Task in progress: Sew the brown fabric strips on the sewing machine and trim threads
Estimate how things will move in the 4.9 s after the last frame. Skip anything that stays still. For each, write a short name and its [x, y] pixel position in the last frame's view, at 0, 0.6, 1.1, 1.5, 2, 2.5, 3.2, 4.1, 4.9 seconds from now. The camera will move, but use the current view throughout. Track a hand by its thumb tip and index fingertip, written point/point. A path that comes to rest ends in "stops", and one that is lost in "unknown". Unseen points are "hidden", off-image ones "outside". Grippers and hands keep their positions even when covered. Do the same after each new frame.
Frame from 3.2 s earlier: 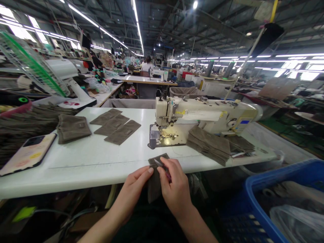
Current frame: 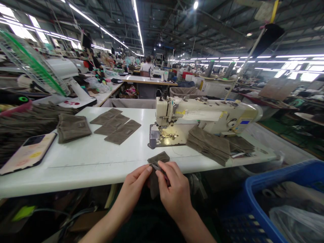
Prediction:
brown fabric strip: [154, 175] [155, 175] [154, 175] [154, 175] [154, 175] [156, 175] [149, 162] [147, 153] [148, 150]
pink thread snips: [161, 171] [158, 167] [160, 170] [160, 170] [159, 171] [157, 166] [172, 165] [166, 168] [166, 167]
left hand: [153, 167]/[158, 170] [153, 167]/[157, 173] [155, 167]/[159, 170] [154, 167]/[158, 172] [154, 167]/[159, 171] [156, 170]/[160, 174] [143, 154]/[147, 153] [153, 169]/[158, 163] [150, 169]/[159, 168]
right hand: [161, 172]/[158, 163] [162, 171]/[157, 163] [161, 171]/[156, 163] [161, 172]/[156, 164] [161, 173]/[156, 163] [161, 171]/[156, 164] [171, 167]/[169, 157] [165, 168]/[162, 164] [165, 168]/[162, 165]

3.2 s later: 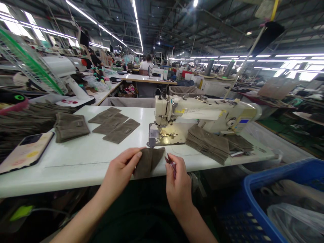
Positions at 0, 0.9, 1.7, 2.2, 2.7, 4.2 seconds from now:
brown fabric strip: [148, 161] [146, 152] [147, 149] [146, 149] [146, 149] [147, 155]
pink thread snips: [171, 164] [165, 167] [165, 166] [166, 164] [170, 160] [159, 179]
left hand: [141, 153]/[146, 152] [152, 168]/[157, 162] [149, 168]/[158, 167] [149, 168]/[157, 167] [153, 165]/[156, 163] [149, 144]/[149, 148]
right hand: [170, 166]/[168, 156] [164, 167]/[161, 163] [165, 167]/[162, 164] [163, 164]/[161, 160] [166, 159]/[167, 154] [159, 175]/[153, 168]

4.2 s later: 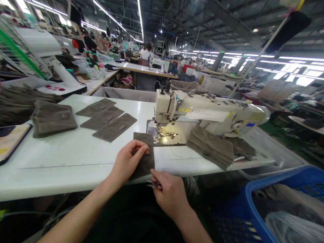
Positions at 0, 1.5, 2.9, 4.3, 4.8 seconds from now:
pink thread snips: [156, 185] [170, 159] [159, 163] [163, 162] [166, 157]
left hand: [146, 146]/[146, 149] [151, 175]/[155, 166] [145, 157]/[147, 158] [140, 154]/[143, 154] [141, 154]/[143, 156]
right hand: [156, 180]/[150, 172] [167, 156]/[165, 159] [154, 156]/[150, 155] [156, 157]/[154, 156] [160, 153]/[159, 157]

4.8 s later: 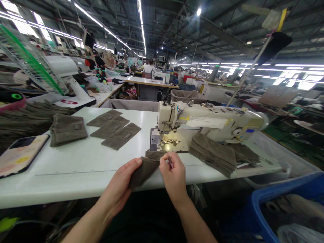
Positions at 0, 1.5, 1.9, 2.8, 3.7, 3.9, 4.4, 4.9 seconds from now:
pink thread snips: [170, 163] [164, 167] [164, 169] [164, 170] [165, 171] [168, 169] [168, 168] [164, 172]
left hand: [146, 160]/[148, 163] [143, 160]/[143, 161] [144, 159]/[146, 162] [145, 160]/[146, 163] [144, 160]/[144, 161] [136, 159]/[136, 161] [140, 161]/[141, 161] [137, 159]/[138, 161]
right hand: [164, 159]/[162, 163] [160, 164]/[160, 159] [157, 164]/[159, 160] [153, 167]/[157, 161] [159, 165]/[158, 167] [163, 164]/[162, 165] [162, 163]/[161, 164] [160, 166]/[157, 166]

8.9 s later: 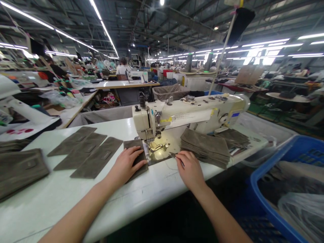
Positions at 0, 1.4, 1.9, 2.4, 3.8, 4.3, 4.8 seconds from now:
brown fabric strip: [135, 157] [134, 157] [134, 157] [134, 158] [143, 154] [141, 152] [137, 162]
sewing machine handwheel: [246, 104] [246, 104] [244, 104] [245, 105] [246, 105] [243, 106] [237, 107]
left hand: [147, 161]/[144, 151] [146, 163]/[144, 153] [146, 164]/[144, 153] [146, 164]/[144, 152] [152, 160]/[149, 154] [152, 160]/[150, 153] [149, 181]/[148, 164]
right hand: [178, 158]/[174, 158] [248, 95]/[256, 91] [241, 97]/[241, 97] [244, 102]/[244, 103] [243, 102]/[245, 100] unknown

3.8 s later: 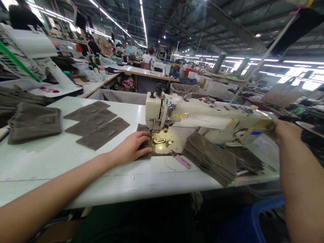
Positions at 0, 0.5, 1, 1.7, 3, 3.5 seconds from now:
brown fabric strip: [144, 142] [144, 139] [137, 148] [135, 149] [130, 157] [130, 157]
pink thread snips: [182, 161] [182, 161] [182, 161] [182, 161] [147, 157] [147, 158]
sewing machine handwheel: [272, 126] [270, 125] [265, 123] stops
left hand: [152, 150]/[151, 144] [152, 150]/[151, 143] [144, 169]/[146, 153] [142, 170]/[145, 157] [131, 178]/[137, 162] [133, 178]/[138, 161]

